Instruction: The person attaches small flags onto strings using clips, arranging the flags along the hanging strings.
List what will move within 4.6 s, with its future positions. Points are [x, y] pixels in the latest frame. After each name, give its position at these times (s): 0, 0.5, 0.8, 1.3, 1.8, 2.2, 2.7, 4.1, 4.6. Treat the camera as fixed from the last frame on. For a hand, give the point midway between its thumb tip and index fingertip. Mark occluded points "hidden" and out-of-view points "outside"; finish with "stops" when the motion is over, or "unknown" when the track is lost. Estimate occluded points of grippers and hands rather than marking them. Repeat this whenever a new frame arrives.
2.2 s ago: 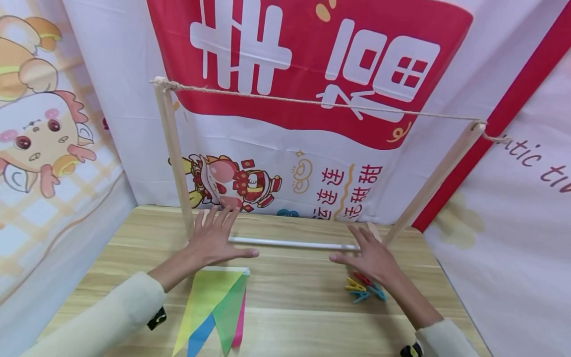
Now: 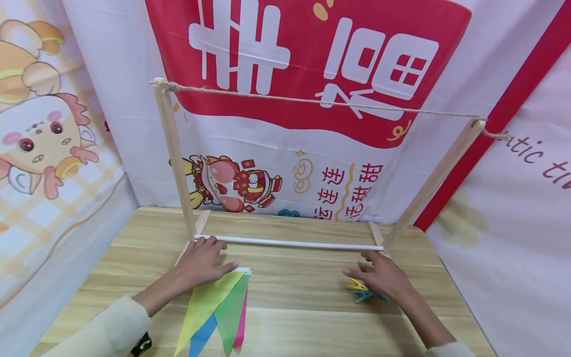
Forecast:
yellow triangular flag: [206, 298] [206, 298] [206, 298] [206, 297] [205, 297] [205, 296] [209, 296] [212, 283] [217, 273]
red clip: [366, 275] [366, 275] [366, 272] [367, 271] [368, 270] [367, 270] [367, 270] [368, 265] [370, 262]
left hand: [228, 257] [219, 262] [215, 267] [214, 270] [215, 270] [214, 271] [217, 271] [225, 260] [228, 251]
right hand: [348, 261] [353, 268] [353, 272] [354, 278] [353, 276] [353, 274] [352, 272] [355, 269] [358, 264]

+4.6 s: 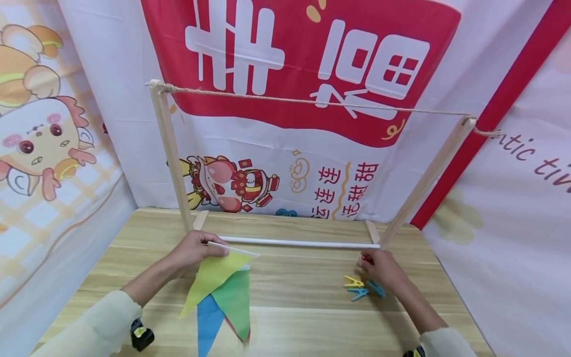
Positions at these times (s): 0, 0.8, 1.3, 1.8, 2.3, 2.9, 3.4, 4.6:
yellow triangular flag: [214, 272] [225, 252] [226, 241] [228, 234] [228, 221] [226, 206] [227, 198] [221, 175]
red clip: [366, 260] [365, 253] [360, 251] [356, 246] [356, 241] [359, 236] [359, 231] [357, 216]
left hand: [225, 250] [227, 232] [220, 228] [223, 221] [224, 208] [218, 193] [220, 183] [214, 159]
right hand: [354, 262] [352, 254] [347, 252] [343, 247] [342, 239] [345, 231] [347, 225] [349, 210]

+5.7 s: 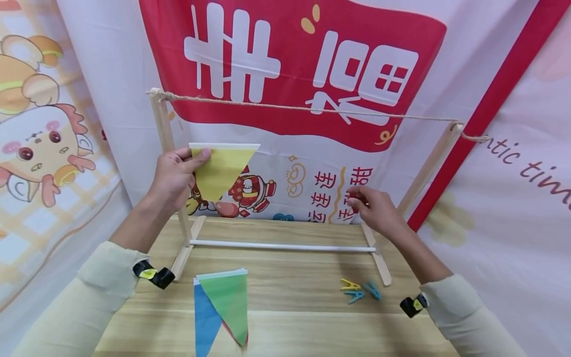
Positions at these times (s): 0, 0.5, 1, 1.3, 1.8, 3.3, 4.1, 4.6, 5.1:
yellow triangular flag: [219, 168] [221, 159] [219, 151] [216, 146] [212, 143] [211, 132] [210, 127] stops
red clip: [354, 202] [347, 193] [340, 180] [336, 175] [326, 169] [296, 132] [273, 100] [267, 94] [247, 85]
left hand: [207, 148] [208, 140] [205, 132] [201, 125] [194, 120] [186, 106] [184, 103] stops
right hand: [342, 197] [336, 188] [328, 176] [323, 169] [314, 166] [282, 127] [262, 91] [256, 84] [238, 73]

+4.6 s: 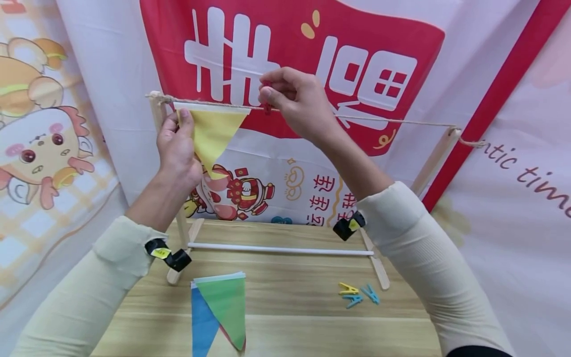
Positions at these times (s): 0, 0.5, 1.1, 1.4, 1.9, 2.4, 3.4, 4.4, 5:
red clip: [267, 98] [247, 89] [225, 86] [217, 84] [212, 89] [207, 95] stops
left hand: [185, 106] [183, 105] [183, 104] [183, 104] [183, 105] [183, 105] [185, 103] [190, 114] [199, 129]
right hand: [256, 88] [238, 77] [217, 71] [212, 71] [204, 72] [199, 79] [193, 87] [231, 83] [242, 91]

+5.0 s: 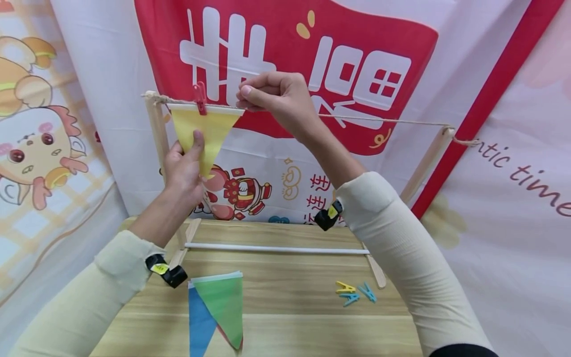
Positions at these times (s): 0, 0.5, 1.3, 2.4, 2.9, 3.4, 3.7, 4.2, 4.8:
left hand: [194, 129] [198, 137] [197, 147] [198, 160] [201, 168] [202, 174] [202, 181] [214, 199] [226, 221]
right hand: [238, 91] [238, 117] [265, 153] [298, 188] [305, 203] [314, 216] [320, 227] [329, 239] [337, 248]

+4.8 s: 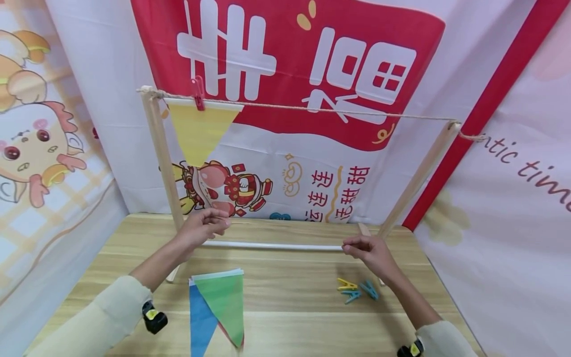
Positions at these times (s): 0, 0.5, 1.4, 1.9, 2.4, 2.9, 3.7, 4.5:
green triangular flag: [224, 298] [224, 298] [224, 298] [224, 298] [224, 297] [228, 293] [231, 275] [229, 261]
blue clip: [369, 290] [369, 290] [369, 290] [371, 291] [370, 287] [370, 286] [368, 281] [365, 278]
left hand: [226, 219] [226, 233] [220, 258] [212, 270] [207, 277] [207, 274] [212, 257] [214, 241]
right hand: [339, 245] [349, 257] [360, 273] [360, 280] [358, 283] [360, 283] [361, 274] [357, 267]

